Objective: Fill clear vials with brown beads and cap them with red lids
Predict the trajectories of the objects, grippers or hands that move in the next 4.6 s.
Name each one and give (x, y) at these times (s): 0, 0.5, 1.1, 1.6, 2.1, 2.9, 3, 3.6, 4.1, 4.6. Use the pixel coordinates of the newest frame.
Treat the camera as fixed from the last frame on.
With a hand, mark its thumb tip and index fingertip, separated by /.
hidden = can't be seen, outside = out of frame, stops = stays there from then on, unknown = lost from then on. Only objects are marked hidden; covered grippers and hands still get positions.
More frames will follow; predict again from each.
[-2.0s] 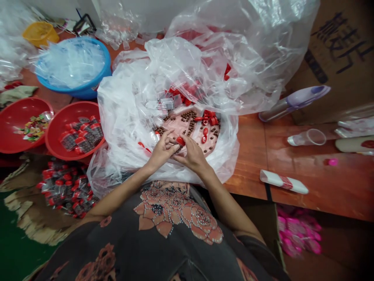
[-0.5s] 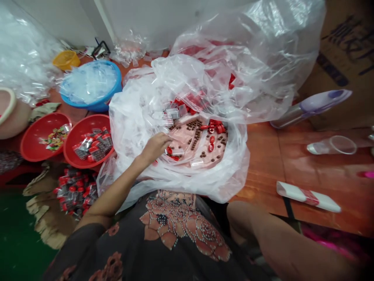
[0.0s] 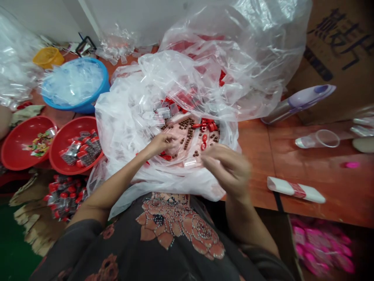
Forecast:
clear plastic vial: (191, 163) (186, 153) (185, 156) (189, 132) (188, 120) (180, 138) (170, 137) (169, 140) (178, 151) (179, 156)
left hand: (175, 146)/(177, 140) (184, 159)/(183, 154) (179, 163)/(181, 166) (178, 163)/(181, 166) (178, 163)/(181, 166) (178, 141)/(180, 135) (175, 140)/(177, 133) (175, 144)/(177, 137) (182, 158)/(186, 150) (182, 163)/(187, 154)
right hand: (193, 158)/(185, 154) (188, 152)/(187, 144) (185, 156)/(189, 147) (189, 134)/(192, 133) (187, 123)/(188, 118) (179, 142)/(183, 131) (191, 137)/(190, 128) (200, 141)/(200, 132) (189, 146)/(187, 129) (192, 146)/(191, 135)

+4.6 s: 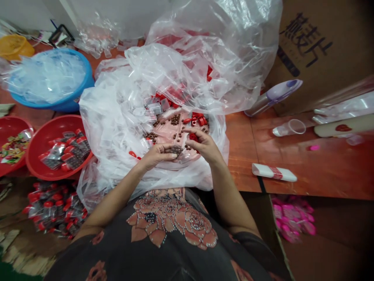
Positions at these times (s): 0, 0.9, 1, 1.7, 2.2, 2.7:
clear plastic vial: (174, 150) (176, 153) (176, 153) (178, 153) (176, 159) (174, 158)
red vial lid: (193, 137) (180, 149) (180, 149) (181, 145) (176, 151) (173, 150)
left hand: (177, 157)/(182, 148) (180, 156)/(183, 149) (179, 155)/(182, 148) (178, 151)/(179, 146) (173, 143)/(180, 145) (168, 139)/(177, 140)
right hand: (186, 140)/(185, 129) (184, 146)/(181, 148) (185, 147)/(180, 146) (174, 161)/(177, 143) (172, 163)/(172, 147) (169, 164)/(168, 146)

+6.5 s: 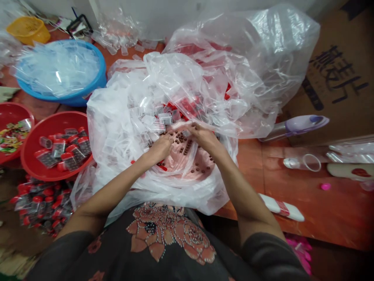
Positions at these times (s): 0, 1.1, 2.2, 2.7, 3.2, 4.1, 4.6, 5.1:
clear plastic vial: (186, 133) (171, 139) (168, 144) (172, 153) (176, 166) (168, 180) (170, 181) (111, 151)
red vial lid: hidden hidden (194, 132) (195, 139) (177, 154) (171, 169) (171, 171) (112, 144)
left hand: (172, 145)/(175, 147) (167, 140)/(171, 125) (170, 152)/(171, 140) (172, 157)/(179, 148) (180, 174)/(184, 167) (175, 159)/(178, 169) (171, 162)/(173, 175) (107, 139)/(118, 133)
right hand: (192, 134)/(185, 127) (175, 140)/(169, 132) (193, 138)/(192, 134) (195, 147)/(192, 139) (183, 163)/(181, 154) (168, 185)/(173, 169) (165, 185)/(170, 164) (173, 166)/(175, 150)

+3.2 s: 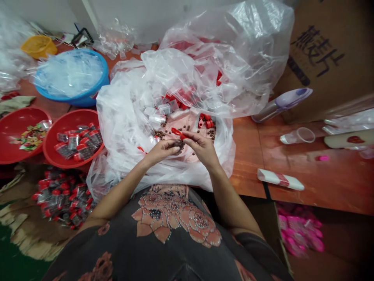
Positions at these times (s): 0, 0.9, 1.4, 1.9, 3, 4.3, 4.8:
clear plastic vial: (178, 144) (172, 157) (174, 159) (120, 133) hidden hidden hidden
red vial lid: (178, 133) (174, 148) (174, 150) (121, 127) hidden hidden hidden
left hand: (182, 149)/(185, 145) (176, 138)/(180, 147) (173, 142)/(176, 154) (117, 121)/(125, 119) (157, 144)/(158, 144) (166, 106)/(170, 107) (163, 91)/(162, 76)
right hand: (184, 139)/(181, 133) (172, 163)/(175, 146) (170, 164)/(172, 144) (175, 148)/(176, 134) (192, 145)/(195, 130) (193, 112)/(188, 111) (198, 89)/(196, 83)

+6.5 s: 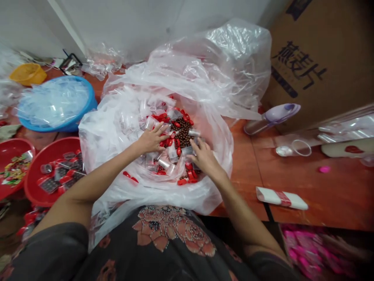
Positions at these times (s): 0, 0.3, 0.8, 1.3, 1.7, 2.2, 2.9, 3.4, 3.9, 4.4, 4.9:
clear plastic vial: hidden (202, 145) (199, 141) (201, 156) (198, 159) (188, 153) (180, 154) (178, 164) (176, 165) (161, 155) (155, 158)
left hand: (164, 149)/(170, 136) (165, 147)/(165, 128) (167, 145)/(171, 132) (157, 148)/(164, 140) (184, 165)/(185, 164) (181, 166)/(182, 164) (180, 158)/(183, 150) (178, 169)/(183, 161) (176, 171)/(180, 162) (164, 162)/(165, 151) (155, 159)/(159, 153)
right hand: (188, 152)/(188, 140) (173, 175)/(167, 164) (195, 142)/(202, 139) (202, 156)/(200, 149) (201, 162)/(199, 152) (190, 156)/(186, 148) (180, 162)/(184, 145) (179, 168)/(177, 157) (183, 165)/(184, 161) (190, 142)/(188, 137) (175, 144)/(174, 143)

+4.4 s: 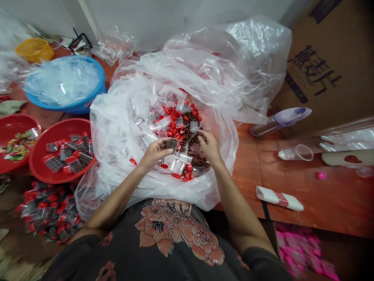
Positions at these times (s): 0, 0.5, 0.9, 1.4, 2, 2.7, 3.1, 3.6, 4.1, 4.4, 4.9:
clear plastic vial: (171, 144) (165, 147) (167, 148) (172, 153) (173, 154) (179, 158) (180, 162) (182, 164) (177, 170) stops
red vial lid: hidden hidden hidden hidden (185, 147) (190, 151) (186, 157) (184, 154) (179, 161) stops
left hand: (174, 151)/(174, 141) (164, 147)/(168, 143) (168, 151)/(170, 145) (172, 157)/(176, 150) (175, 157)/(177, 150) (182, 165)/(185, 156) (183, 167)/(186, 158) (183, 164)/(183, 157) (178, 154)/(187, 152) (178, 153)/(187, 153) (179, 153)/(185, 155)
right hand: (199, 136)/(196, 131) (183, 137)/(181, 135) (179, 148)/(178, 140) (178, 145)/(178, 144) (189, 143)/(189, 136) (189, 154)/(187, 147) (187, 160)/(184, 153) (178, 169)/(181, 150) (182, 169)/(189, 156) (183, 164)/(186, 150) (170, 177)/(175, 158)

